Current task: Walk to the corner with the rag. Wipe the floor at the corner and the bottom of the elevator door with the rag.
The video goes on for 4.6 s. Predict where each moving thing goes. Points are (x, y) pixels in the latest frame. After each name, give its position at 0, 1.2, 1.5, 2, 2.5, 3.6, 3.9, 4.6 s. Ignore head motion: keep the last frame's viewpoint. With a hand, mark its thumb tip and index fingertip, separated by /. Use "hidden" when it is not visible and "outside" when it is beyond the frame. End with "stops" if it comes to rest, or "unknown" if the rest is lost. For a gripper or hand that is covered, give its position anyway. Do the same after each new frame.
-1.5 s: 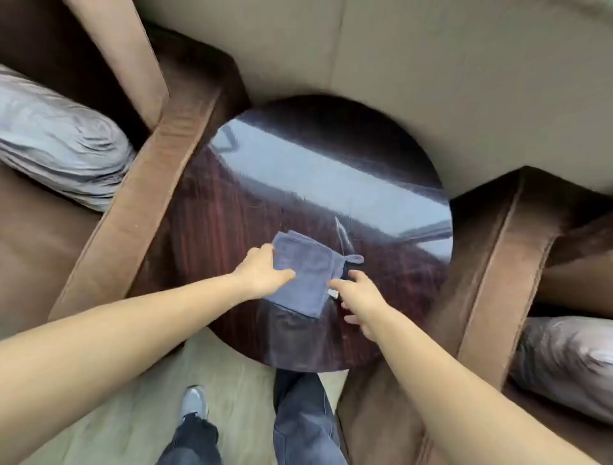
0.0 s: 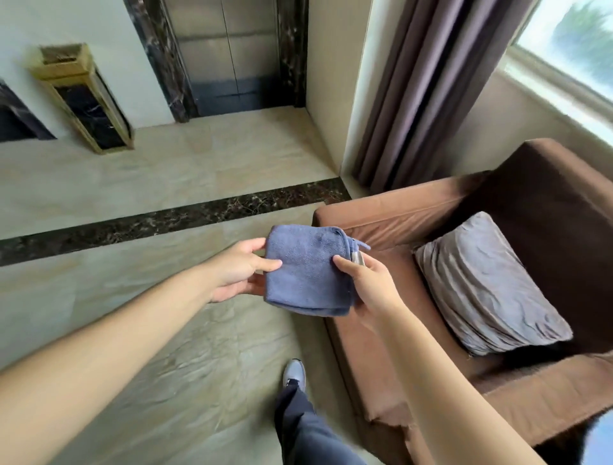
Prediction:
folded blue rag: (309, 269) (309, 99) (320, 130) (327, 181) (319, 158) (318, 159) (312, 147) (305, 128)
left hand: (281, 267)/(289, 249) (298, 95)/(301, 97) (311, 128)/(313, 128) (321, 177)/(325, 176) (307, 155)/(305, 152) (303, 152)/(299, 148) (292, 139)/(290, 136) (290, 131)/(286, 129)
right hand: (332, 262)/(327, 256) (320, 95)/(318, 93) (330, 129)/(330, 131) (328, 183)/(335, 180) (313, 161)/(315, 157) (312, 162)/(315, 159) (304, 149)/(309, 144) (298, 132)/(301, 128)

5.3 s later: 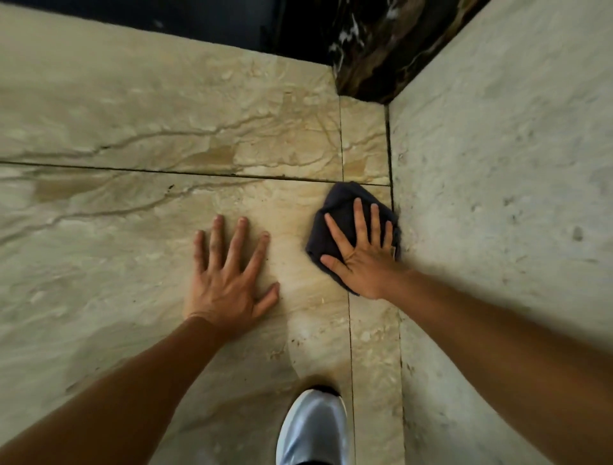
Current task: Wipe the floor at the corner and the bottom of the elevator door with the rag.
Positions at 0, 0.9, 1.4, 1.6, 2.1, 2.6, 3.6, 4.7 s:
folded blue rag: (352, 235) (340, 263) (348, 296) (344, 177) (326, 207) (281, 81) outside (281, 77)
left hand: (278, 283)/(261, 232) (277, 282)/(260, 232) (275, 283)/(259, 233) (276, 283)/(260, 233) (232, 110)/(190, 71) (233, 101)/(190, 61) (231, 110)/(191, 76) (232, 111)/(192, 81)
right hand: (321, 253)/(329, 214) (312, 286)/(316, 248) (320, 319)/(328, 280) (316, 187)/(331, 155) (294, 229)/(306, 193) (258, 106)/(265, 70) outside (263, 102)/(263, 65)

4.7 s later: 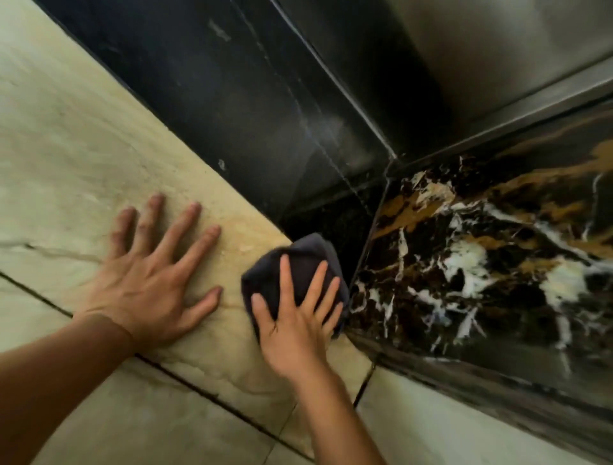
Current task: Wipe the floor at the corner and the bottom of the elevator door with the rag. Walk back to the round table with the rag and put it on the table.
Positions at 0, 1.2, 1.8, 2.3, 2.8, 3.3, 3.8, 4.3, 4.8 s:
folded blue rag: (295, 286) outside hidden hidden hidden hidden hidden hidden hidden
left hand: (220, 288)/(210, 224) outside unknown
right hand: (260, 296)/(288, 259) outside unknown

